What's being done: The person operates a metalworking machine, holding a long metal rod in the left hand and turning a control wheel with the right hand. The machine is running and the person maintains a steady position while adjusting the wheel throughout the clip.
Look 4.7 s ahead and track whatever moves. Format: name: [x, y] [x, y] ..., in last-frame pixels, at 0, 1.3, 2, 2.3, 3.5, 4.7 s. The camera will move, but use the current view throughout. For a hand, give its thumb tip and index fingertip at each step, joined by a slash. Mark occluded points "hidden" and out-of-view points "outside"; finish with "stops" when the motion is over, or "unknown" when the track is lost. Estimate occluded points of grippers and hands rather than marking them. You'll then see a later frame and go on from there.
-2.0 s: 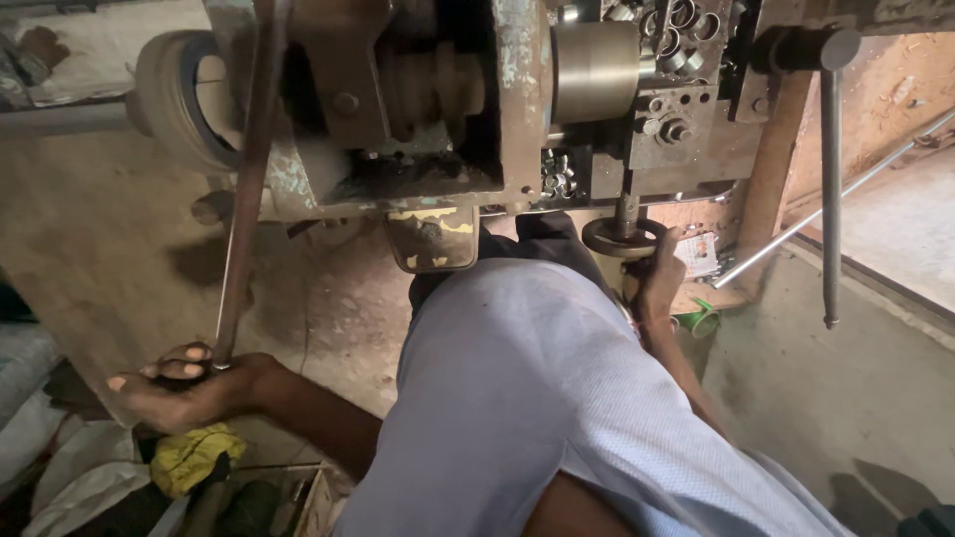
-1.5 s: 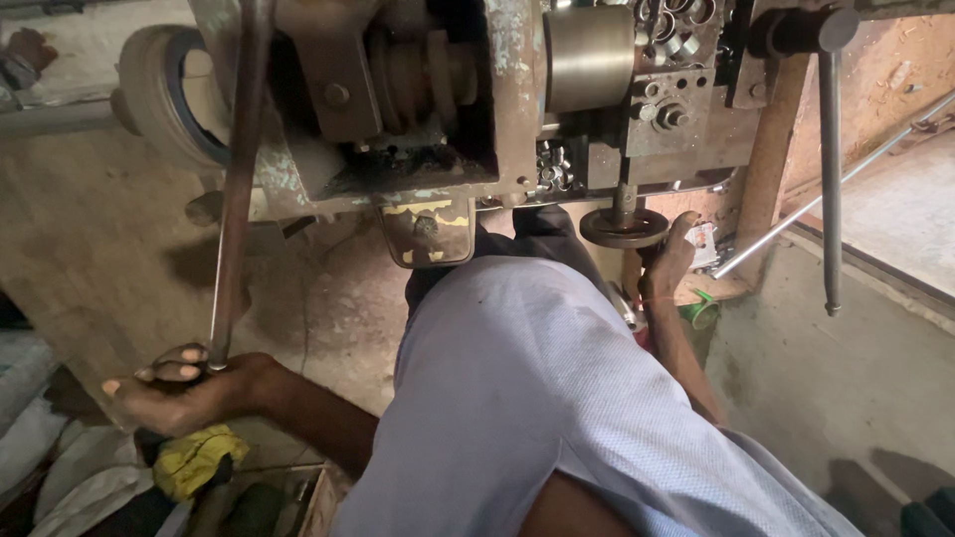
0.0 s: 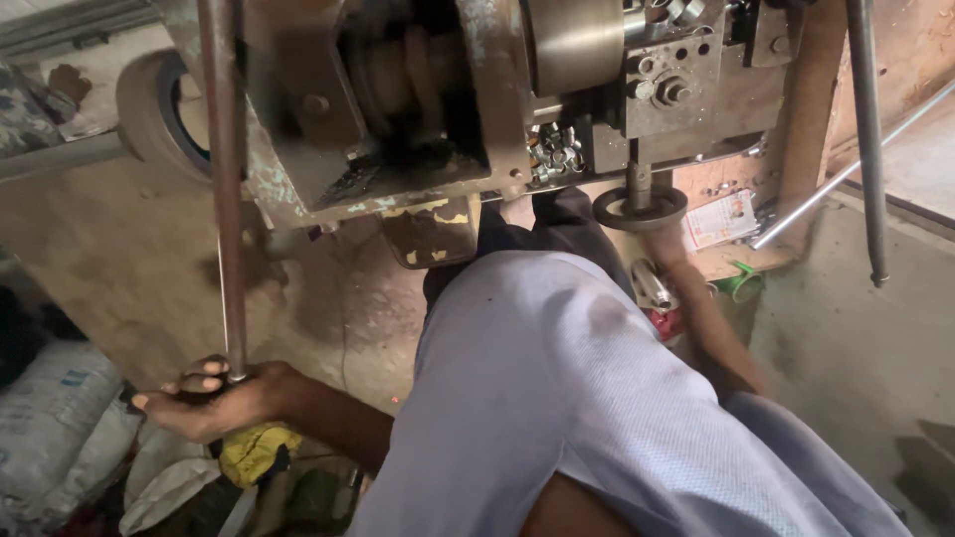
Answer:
left hand: [146, 418]/[166, 383] [186, 387]/[137, 392] [163, 410]/[166, 376] [146, 418]/[180, 387] [203, 374]/[147, 397] [154, 416]/[182, 383]
right hand: [631, 214]/[635, 195] [650, 213]/[648, 219] [608, 240]/[608, 226] [599, 224]/[603, 226] [655, 233]/[645, 233] [700, 199]/[652, 198]

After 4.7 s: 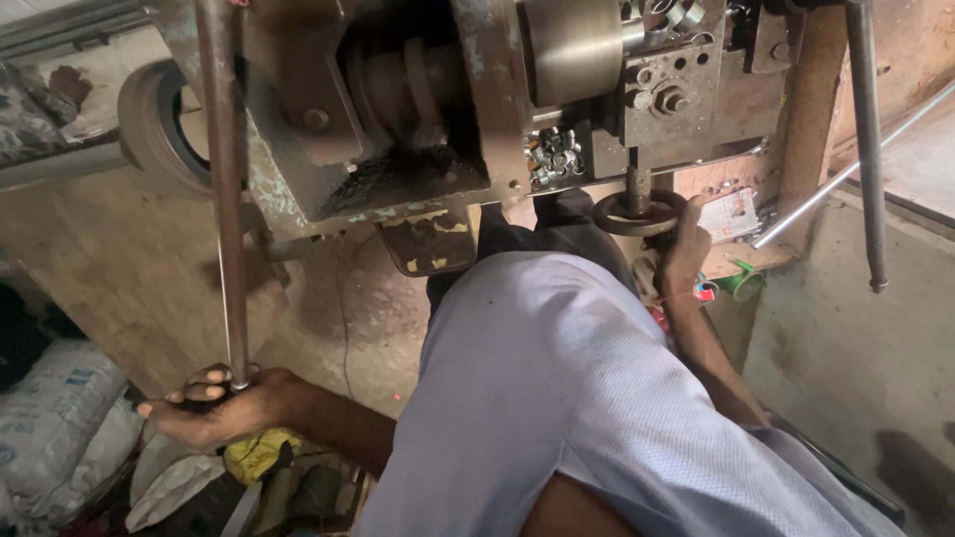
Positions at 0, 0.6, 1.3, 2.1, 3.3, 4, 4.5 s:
left hand: [159, 421]/[186, 387] [212, 391]/[151, 404] [210, 401]/[172, 393] [142, 419]/[182, 396] [235, 377]/[179, 406] [141, 415]/[186, 391] [148, 414]/[186, 386]
right hand: [703, 200]/[655, 198] [620, 219]/[627, 207] [630, 221]/[614, 210] [699, 207]/[656, 203] [611, 220]/[610, 216] [605, 223]/[606, 215] [719, 189]/[665, 199]

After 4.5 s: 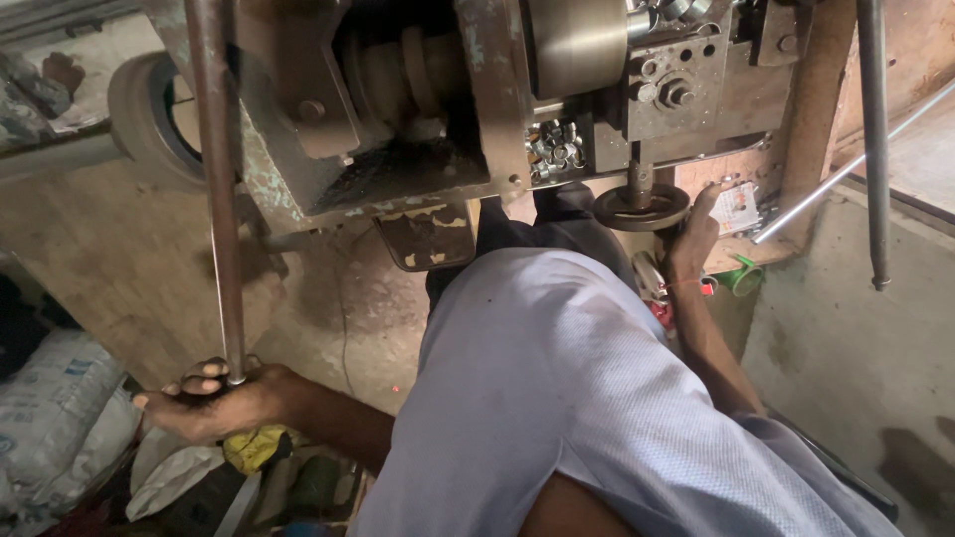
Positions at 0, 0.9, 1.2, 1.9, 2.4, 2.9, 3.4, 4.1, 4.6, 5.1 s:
left hand: [141, 413]/[180, 385] [147, 414]/[175, 387] [202, 378]/[155, 402] [135, 421]/[176, 393] [141, 417]/[184, 390] [167, 406]/[142, 391] [141, 416]/[181, 390] stops
right hand: [718, 188]/[664, 198] [595, 235]/[596, 231] [605, 211]/[607, 203] [697, 199]/[651, 197] [707, 195]/[660, 200] [659, 232]/[649, 235] [606, 220]/[597, 206] [699, 200]/[656, 197] [700, 194]/[658, 224] [663, 241]/[652, 243]

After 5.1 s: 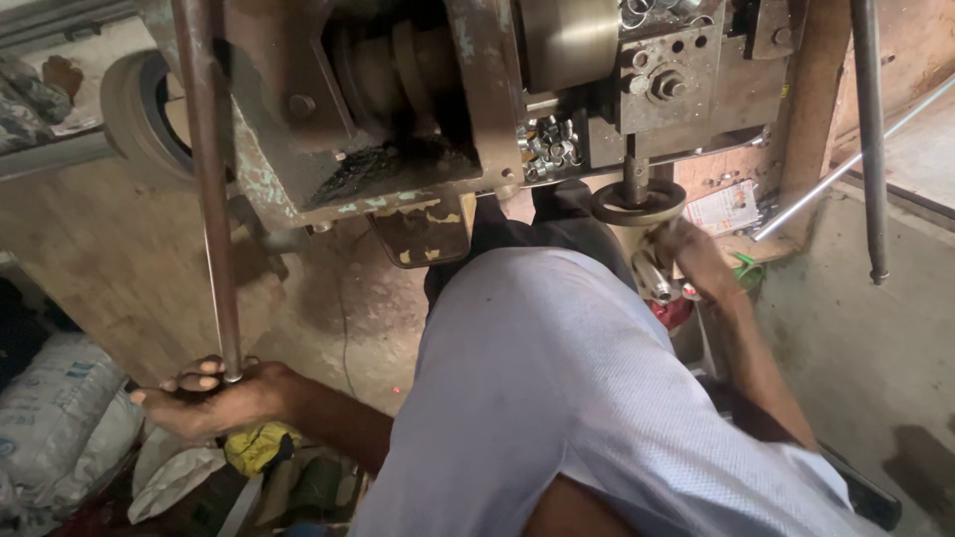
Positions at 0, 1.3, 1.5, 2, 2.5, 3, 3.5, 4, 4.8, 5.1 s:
right hand: [663, 238]/[652, 240] [706, 191]/[657, 194] [718, 183]/[664, 200] [610, 216]/[611, 202] [639, 234]/[604, 208] [635, 207]/[630, 196] [710, 189]/[658, 190] [604, 219]/[613, 204] [608, 210]/[599, 200] [667, 209]/[654, 193]

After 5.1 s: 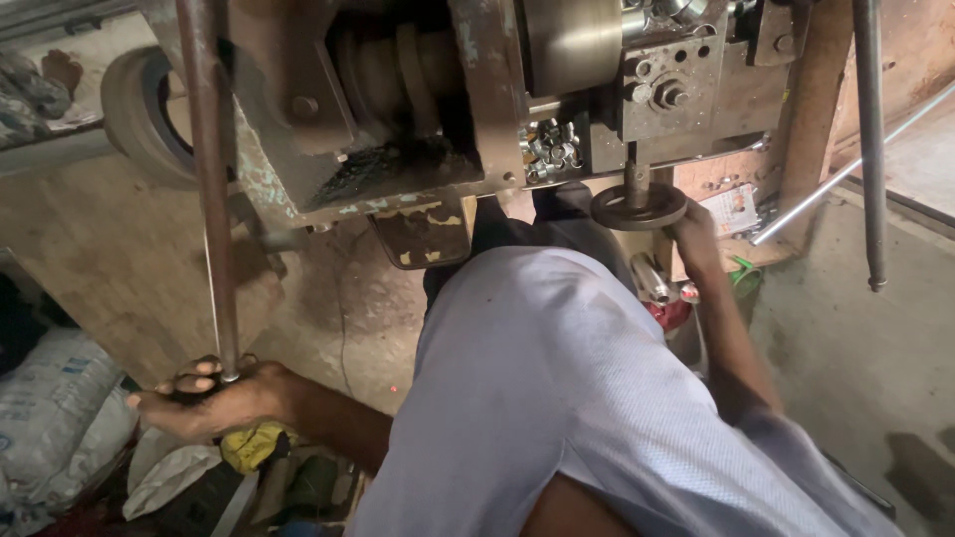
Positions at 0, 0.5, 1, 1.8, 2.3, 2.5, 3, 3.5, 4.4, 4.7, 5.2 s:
left hand: [132, 413]/[168, 391] [129, 409]/[170, 390] [132, 406]/[166, 386] [201, 387]/[160, 385] [120, 411]/[165, 394] [122, 410]/[163, 390] [124, 412]/[165, 391] [129, 406]/[163, 388] [120, 410]/[167, 390] [119, 406]/[165, 389] [126, 410]/[167, 389]
right hand: [664, 210]/[651, 194] [705, 193]/[658, 191] [655, 216]/[654, 199] [631, 208]/[617, 201] [615, 211]/[615, 198] [649, 212]/[629, 224] [711, 182]/[663, 215] [650, 208]/[644, 214] [628, 212]/[629, 199] [676, 209]/[642, 207] [712, 187]/[660, 198]

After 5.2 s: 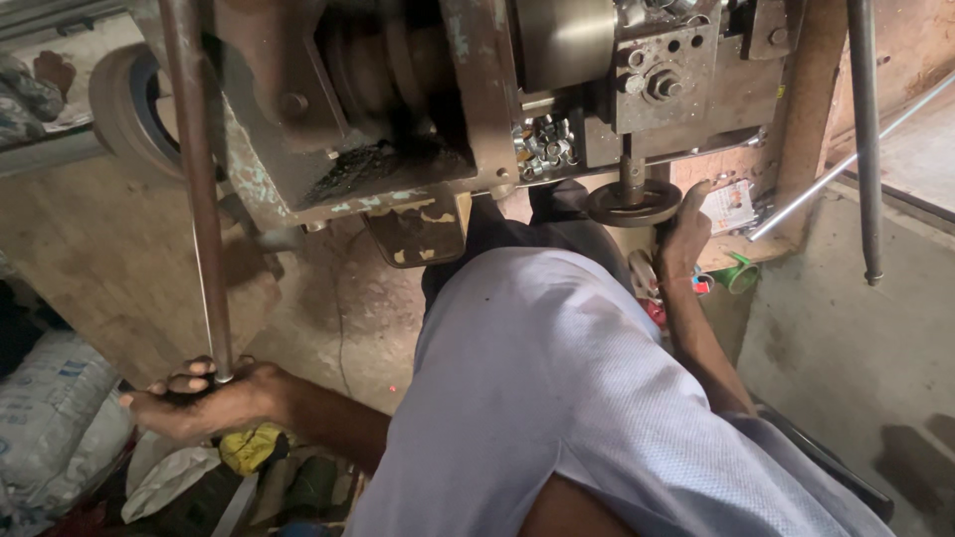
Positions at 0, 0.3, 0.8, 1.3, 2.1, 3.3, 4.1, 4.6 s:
left hand: [124, 412]/[165, 391] [124, 413]/[159, 391] [146, 408]/[157, 385] [120, 417]/[163, 396] [125, 413]/[170, 396] stops
right hand: [708, 186]/[658, 198] [577, 214]/[589, 206] [616, 221]/[599, 206] [654, 217]/[645, 195] [705, 189]/[660, 225] [607, 240]/[602, 231] [710, 191]/[656, 207] [605, 219]/[605, 215]

